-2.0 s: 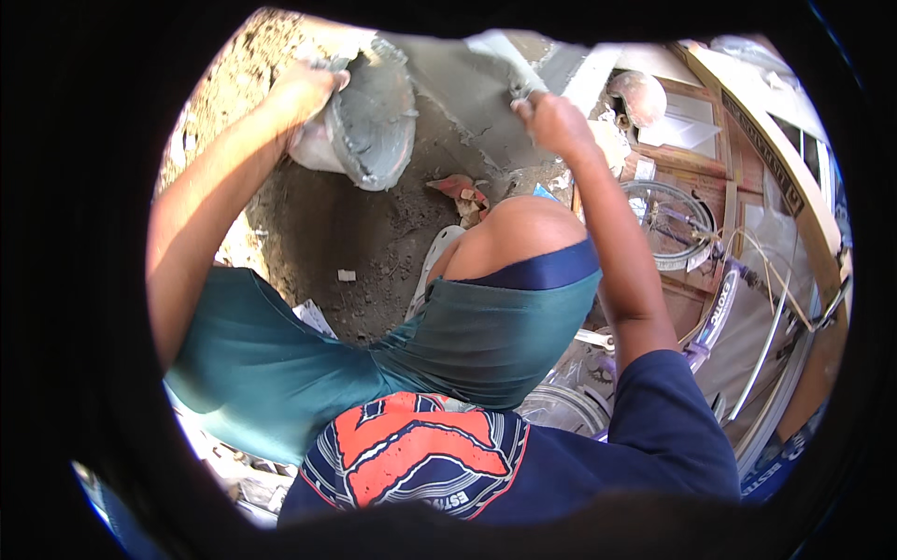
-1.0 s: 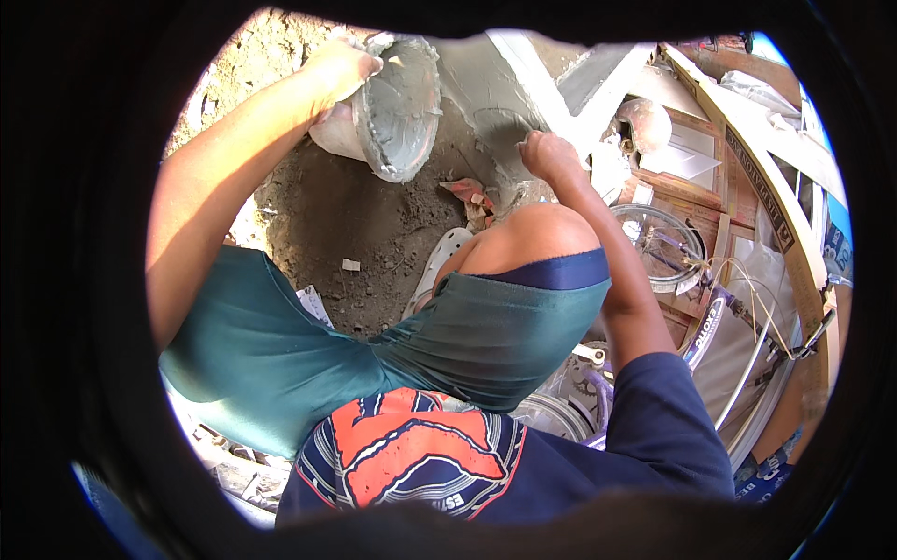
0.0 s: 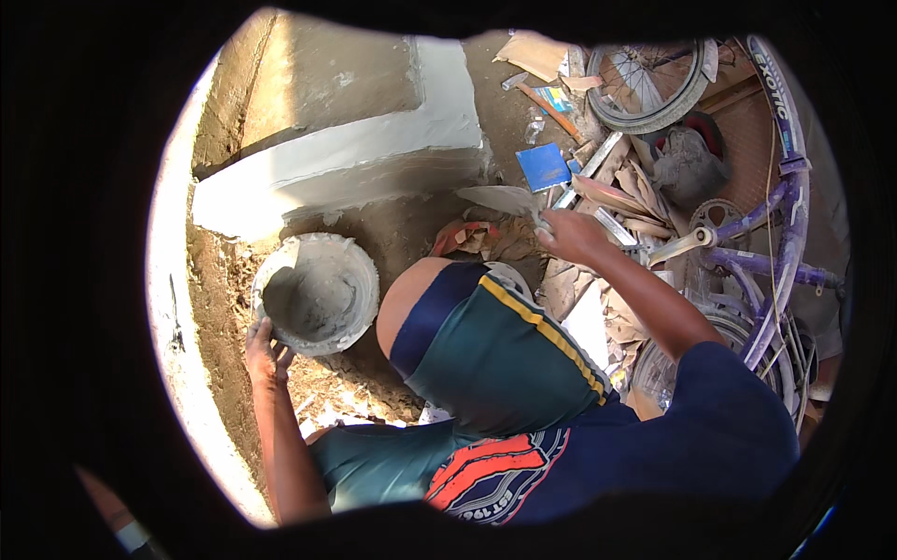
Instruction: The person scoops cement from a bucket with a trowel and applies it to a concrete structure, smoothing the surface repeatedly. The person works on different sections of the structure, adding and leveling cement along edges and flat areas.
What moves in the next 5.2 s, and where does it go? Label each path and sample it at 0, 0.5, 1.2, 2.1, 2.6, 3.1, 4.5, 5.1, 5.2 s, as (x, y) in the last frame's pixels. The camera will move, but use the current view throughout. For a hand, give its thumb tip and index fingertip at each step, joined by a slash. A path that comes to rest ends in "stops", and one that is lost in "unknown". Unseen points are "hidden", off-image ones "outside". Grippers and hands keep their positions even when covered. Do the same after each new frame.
wooden-handled metal trowel: (505, 200) (405, 130) (411, 165) (358, 157) (299, 194) (273, 176) (209, 218) (464, 160) (471, 179)
left hand: (267, 319)/(269, 319) (287, 306)/(287, 304) (288, 297)/(282, 294) (290, 313)/(290, 310) (303, 340)/(305, 339) (303, 352)/(305, 350) (297, 344)/(296, 332) (289, 322)/(283, 312) (288, 313)/(281, 300)
right hand: (544, 234)/(548, 218) (456, 159)/(468, 144) (440, 143)/(449, 127) (368, 150)/(384, 164) (300, 169)/(304, 183) (268, 200)/(279, 191) (212, 198)/(213, 193) (512, 168)/(524, 152) (517, 183)/(533, 170)

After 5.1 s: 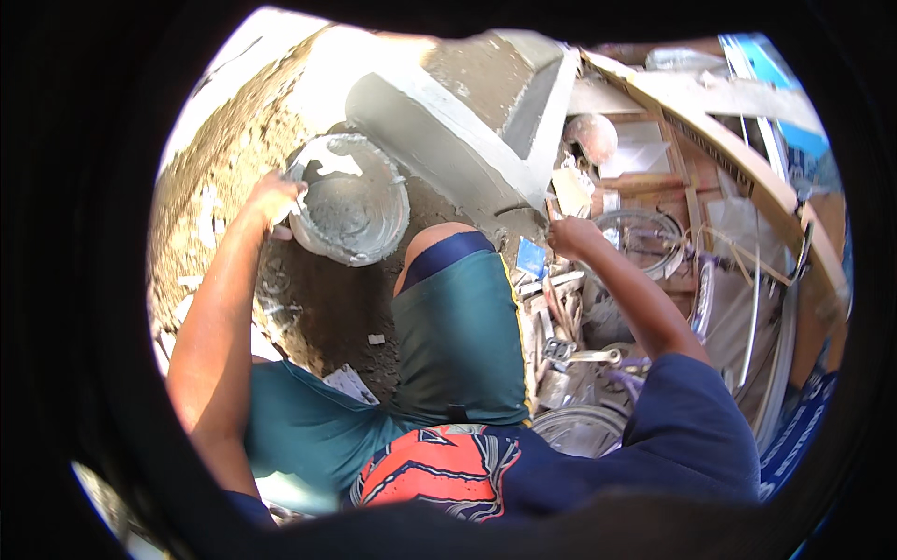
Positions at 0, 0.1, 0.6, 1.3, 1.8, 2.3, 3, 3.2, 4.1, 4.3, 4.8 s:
cement-coated bucket: (346, 199) (348, 196) (351, 206) (351, 213) (345, 205) (372, 215) (376, 205) (377, 211) (355, 204) stops
wooden-handled metal trowel: (521, 211) (517, 225) (400, 183) (380, 189) (367, 200) (383, 206) (389, 163) (383, 204) (367, 223) (382, 178) (361, 169)
left hand: (300, 191)/(290, 179) (307, 182)/(296, 169) (313, 198)/(291, 184) (316, 205)/(293, 184) (303, 196)/(302, 182) (341, 215)/(333, 205) (348, 198)/(338, 192) (347, 208)/(337, 200) (310, 194)/(307, 185) (304, 194)/(301, 185) (314, 185)/(310, 179)
right hand: (549, 239)/(557, 237) (548, 248)/(555, 250) (453, 215)/(450, 194) (414, 218)/(400, 199) (402, 227)/(397, 221) (412, 226)/(405, 217) (426, 191)/(415, 183) (421, 227)/(409, 220) (425, 245)/(402, 230) (426, 213)/(416, 201) (400, 212)/(397, 206)

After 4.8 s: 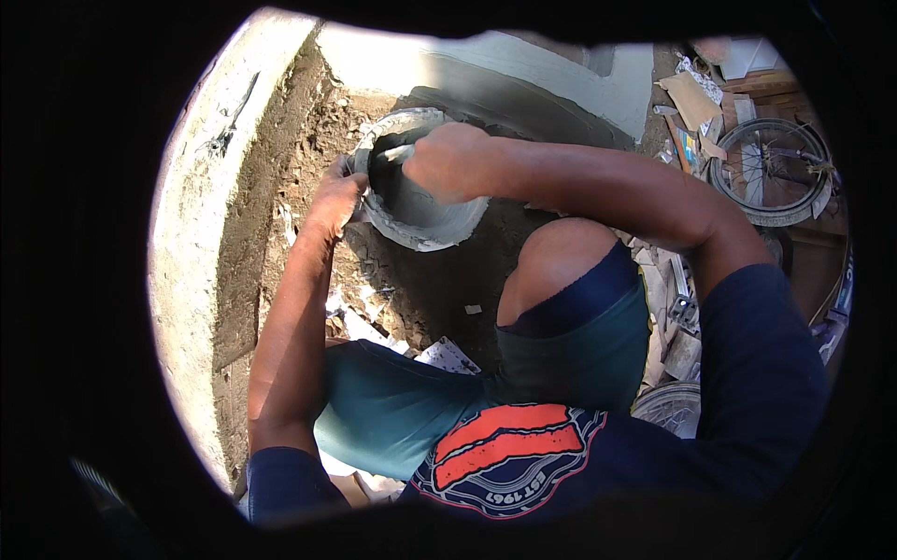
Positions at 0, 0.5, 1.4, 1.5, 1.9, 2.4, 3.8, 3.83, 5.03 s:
cement-coated bucket: (418, 188) (431, 186) (449, 176) (450, 178) (452, 175) (393, 162) (403, 159) (403, 158) (416, 147)
wooden-handled metal trowel: (392, 155) (452, 197) (474, 199) (470, 212) (481, 180) (641, 175) (633, 97) (633, 96) (633, 155)
left hand: (365, 179)/(364, 172) (380, 174)/(382, 180) (403, 151)/(406, 161) (409, 151)/(412, 160) (412, 150)/(409, 155) (330, 150)/(335, 156) (356, 126)/(350, 130) (356, 125)/(350, 129) (373, 119)/(365, 124)
right hand: (450, 186)/(448, 179) (496, 209)/(489, 201) (520, 176)/(511, 171) (519, 201)/(509, 188) (534, 222)/(536, 211) (640, 236)/(647, 222) (635, 134)/(643, 128) (635, 134)/(644, 129) (640, 196)/(641, 188)

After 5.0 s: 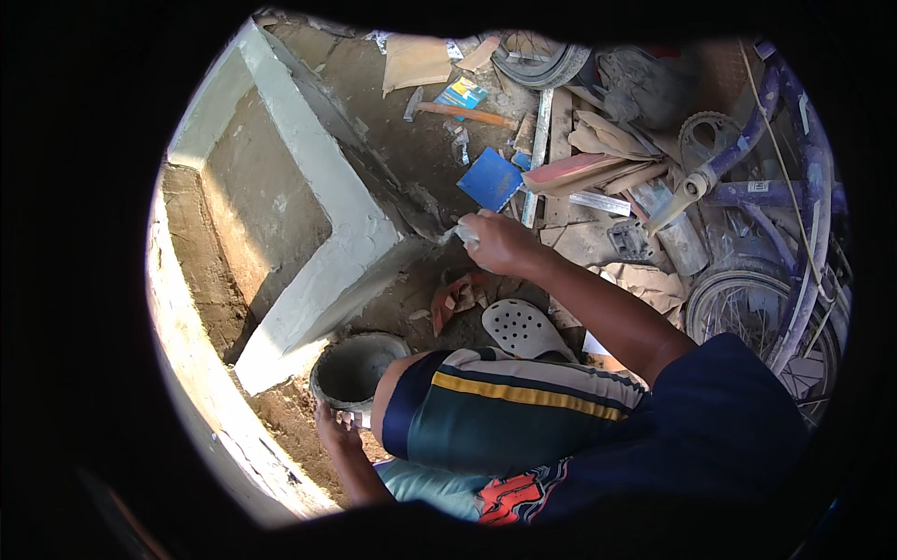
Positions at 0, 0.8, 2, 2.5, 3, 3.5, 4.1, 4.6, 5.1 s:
wooden-handled metal trowel: (423, 224) (400, 220) (434, 219) (445, 251) (437, 275) (409, 220) (416, 237) (424, 229) (401, 224)
left hand: (320, 402)/(323, 398) (322, 403)/(324, 400) (321, 406)/(322, 401) (318, 404)/(319, 399) (320, 405)/(323, 403) (321, 406)/(322, 401) (322, 406)/(325, 402) (333, 405)/(337, 402) (338, 398)/(344, 397)
right hand: (468, 237)/(465, 223) (451, 240)/(448, 221) (473, 233)/(472, 224) (484, 267)/(481, 254) (472, 303)/(474, 285) (474, 228)/(464, 233) (471, 247)/(461, 247) (461, 248)/(463, 238) (460, 233)/(455, 219)

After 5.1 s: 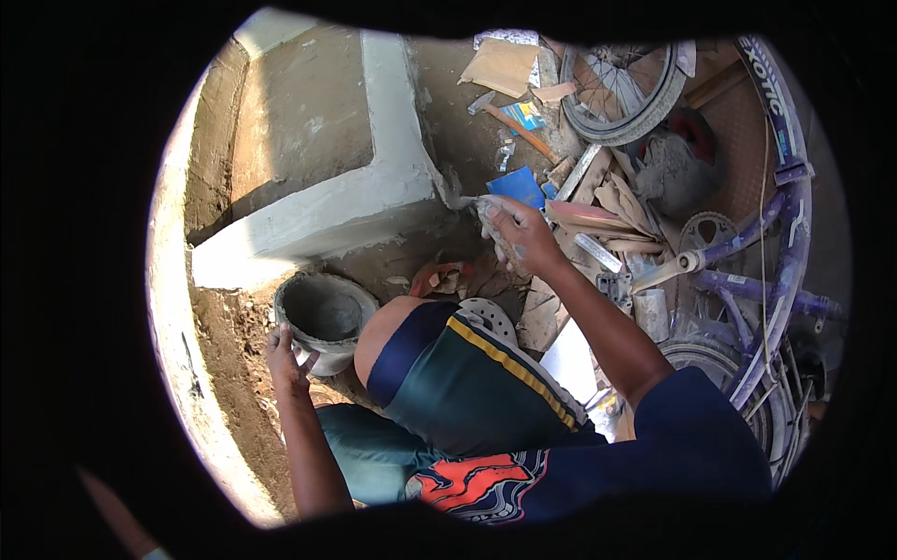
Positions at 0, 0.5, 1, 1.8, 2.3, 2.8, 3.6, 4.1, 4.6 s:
wooden-handled metal trowel: (442, 185) (391, 227) (462, 129) (452, 222) (464, 196) (464, 243) (391, 177) (388, 197) (481, 178)
left hand: (286, 324)/(290, 327) (292, 324)/(298, 330) (297, 327)/(303, 331) (292, 330)/(298, 334) (293, 329)/(298, 336) (299, 329)/(304, 330) (301, 327)/(306, 326) (300, 329)/(304, 329) (273, 345)/(276, 346)
right hand: (491, 215)/(486, 205) (438, 252)/(438, 231) (499, 159)/(500, 139) (474, 242)/(470, 246) (507, 241)/(512, 222) (521, 262)/(514, 244) (458, 214)/(458, 193) (447, 224)/(447, 202) (499, 235)/(491, 237)

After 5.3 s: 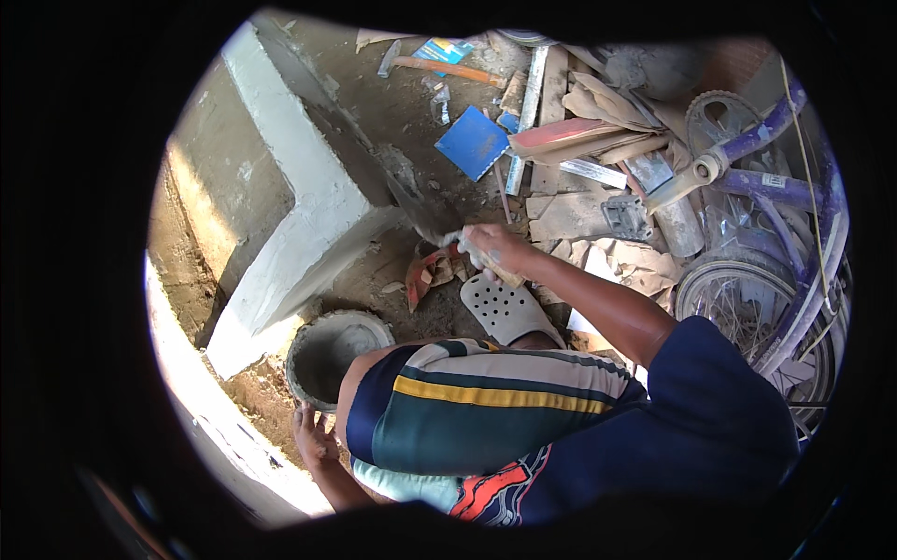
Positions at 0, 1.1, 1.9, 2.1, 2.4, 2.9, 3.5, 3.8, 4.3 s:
cement-coated bucket: (335, 358) (338, 360) (339, 373) (353, 372) (363, 375) (308, 535) hidden hidden hidden
wooden-handled metal trowel: (418, 213) (355, 142) (373, 167) (424, 230) (389, 212) (243, 559) hidden hidden hidden
left hand: (306, 406)/(305, 400) (310, 408)/(311, 403) (323, 416)/(318, 420) (351, 418)/(337, 418) (372, 418)/(373, 418) outside/(304, 557) unknown
right hand: (460, 221)/(457, 245) (372, 136)/(387, 158) (412, 166)/(427, 200) (464, 225)/(477, 250) (459, 264)/(470, 221) outside/(249, 558) unknown

